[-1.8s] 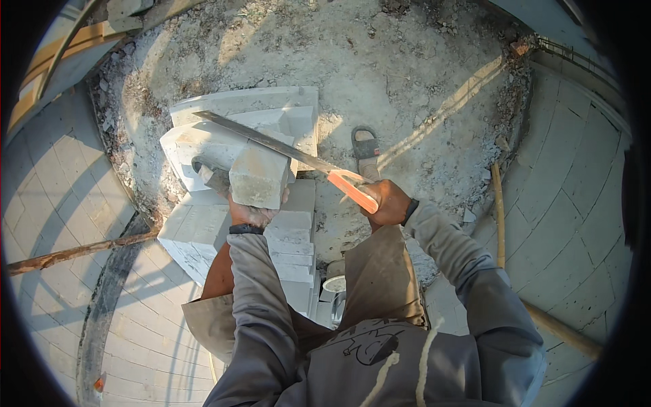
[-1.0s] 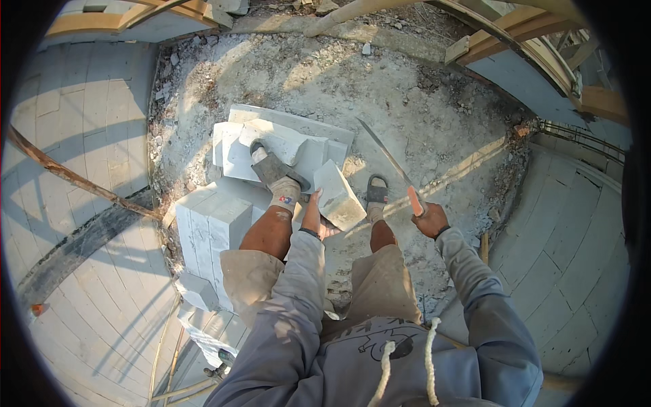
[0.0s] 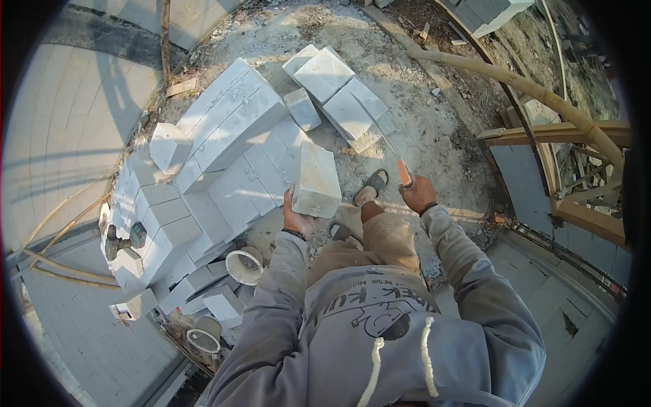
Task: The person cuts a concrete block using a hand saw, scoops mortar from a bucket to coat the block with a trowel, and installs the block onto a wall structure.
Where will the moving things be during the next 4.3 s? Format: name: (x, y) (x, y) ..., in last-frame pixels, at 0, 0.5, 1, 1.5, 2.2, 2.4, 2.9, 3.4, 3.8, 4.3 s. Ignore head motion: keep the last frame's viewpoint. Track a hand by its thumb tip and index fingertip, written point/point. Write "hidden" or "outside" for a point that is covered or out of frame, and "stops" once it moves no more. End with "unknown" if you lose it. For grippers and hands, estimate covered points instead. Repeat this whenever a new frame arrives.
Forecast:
small cut concrete block: (316, 181) (259, 276) (292, 299) (294, 345) (240, 372) (246, 375) (248, 386) (223, 367) (220, 356) (221, 353)
hand saw with orange handle: (390, 148) (277, 112) (228, 111) (228, 111) (228, 111) (228, 111) (228, 111) hidden hidden hidden
left hand: (291, 188)/(314, 184) (252, 296)/(260, 278) (299, 320)/(302, 302) (308, 358)/(303, 343) (256, 388)/(265, 380) (251, 380)/(254, 369) (248, 392)/(249, 384) (226, 375)/(225, 367) (222, 363)/(221, 353) (224, 361)/(223, 351)
right hand: (401, 188)/(407, 184) (324, 151)/(324, 141) (279, 228)/(270, 216) (268, 328)/(270, 315) (230, 371)/(240, 368) (240, 377)/(245, 370) (220, 355)/(218, 346) (210, 325)/(209, 321) (213, 332)/(213, 327) (222, 347)/(220, 338)

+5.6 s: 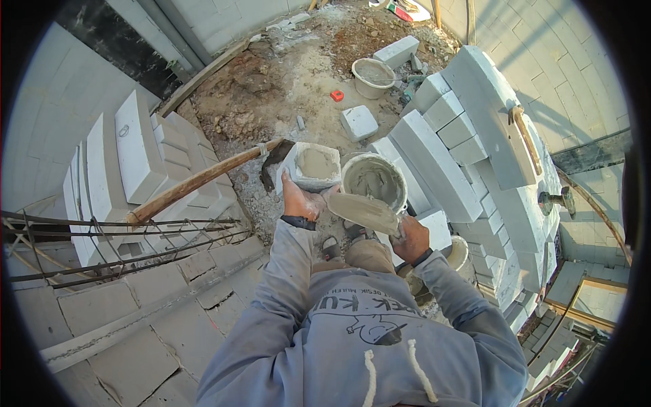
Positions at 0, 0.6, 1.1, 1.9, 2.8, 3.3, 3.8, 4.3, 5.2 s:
small cut concrete block: (310, 168) (315, 194) (307, 192) (311, 204) (310, 206) (310, 195) (316, 212) (325, 259) (323, 331)
mortar trowel: (363, 212) (358, 198) (352, 193) (350, 200) (351, 209) (352, 190) (371, 201) (350, 223) (329, 289)
left hand: (290, 165)/(312, 157) (297, 190)/(324, 183) (296, 187)/(321, 186) (289, 196)/(317, 195) (295, 204)/(319, 199) (296, 197)/(319, 189) (297, 219)/(317, 202) (307, 269)/(324, 250) (319, 345)/(317, 322)
right hand: (390, 233)/(395, 221) (391, 220)/(393, 206) (395, 217)/(394, 198) (396, 220)/(393, 201) (394, 225)/(389, 210) (397, 203)/(390, 185) (406, 196)/(395, 183) (388, 211)/(374, 199) (351, 249)/(331, 247)

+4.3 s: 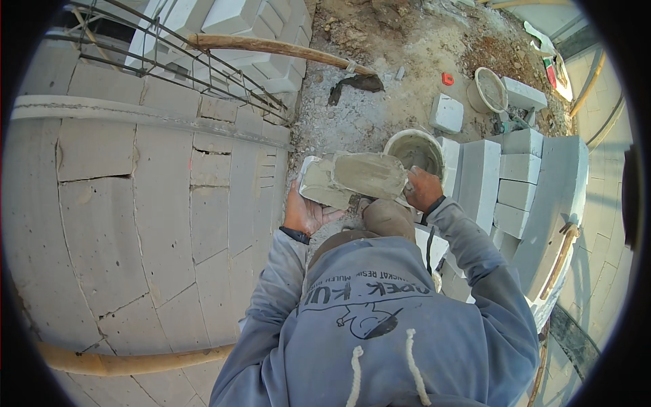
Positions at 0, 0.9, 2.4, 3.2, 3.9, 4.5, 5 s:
small cut concrete block: (323, 181) (269, 240) (297, 257) (270, 309) (278, 287) (274, 287) (277, 375)
mortar trowel: (370, 174) (307, 210) (416, 162) (290, 286) (315, 254) (411, 179) hidden
left hand: (302, 175)/(330, 173) (256, 248)/(271, 229) (276, 263)/(297, 254) (265, 314)/(278, 295) (268, 298)/(280, 280) (268, 306)/(273, 289) (293, 388)/(286, 378)
right hand: (409, 194)/(406, 174) (352, 193)/(338, 177) (439, 160)/(438, 153) (304, 286)/(306, 265) (337, 253)/(339, 235) (375, 167)/(381, 156) (254, 366)/(272, 365)

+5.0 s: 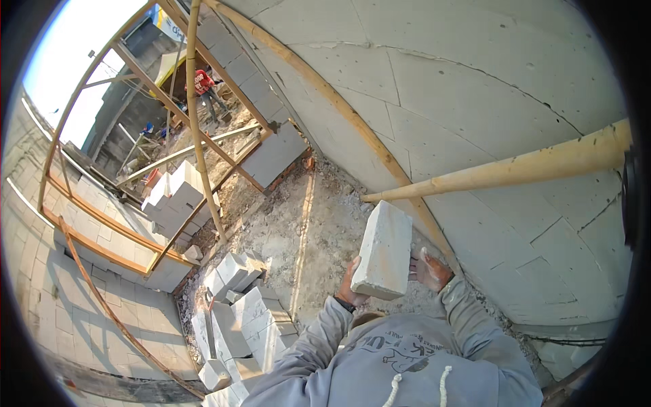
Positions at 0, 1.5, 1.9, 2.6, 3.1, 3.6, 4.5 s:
small cut concrete block: (384, 250) (267, 161) (249, 119) (220, 43) (208, 25) (201, 21) (196, 13)
left hand: (356, 259)/(372, 254) (259, 162)/(265, 165) (236, 125)/(244, 126) (221, 122)/(225, 125) (214, 102)/(217, 104) (213, 88)/(213, 91) (218, 75)/(214, 77)
right hand: (425, 251)/(399, 253) (269, 160)/(280, 158) (251, 120)/(260, 120) (222, 46)/(229, 39) (207, 26)/(217, 17) (200, 22)/(208, 14) (190, 11)/(194, 3)

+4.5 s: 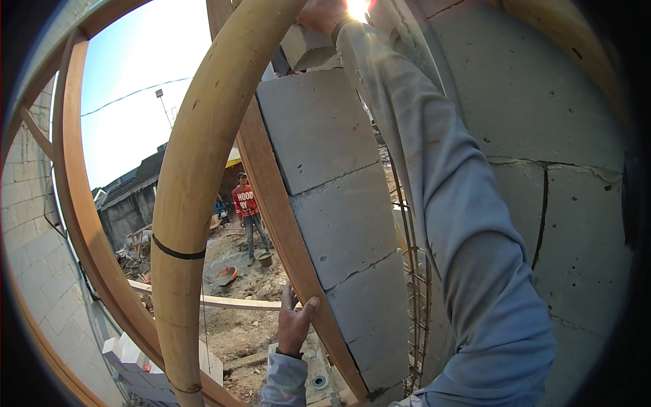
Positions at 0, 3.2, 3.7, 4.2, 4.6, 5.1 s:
small cut concrete block: (308, 43) hidden hidden (290, 49) (303, 27) (308, 27)
left hand: (315, 300)/(292, 284) (322, 302)/(298, 287) (325, 303)/(298, 288) (318, 307)/(297, 292) (314, 309)/(297, 296) (310, 309)/(293, 297)

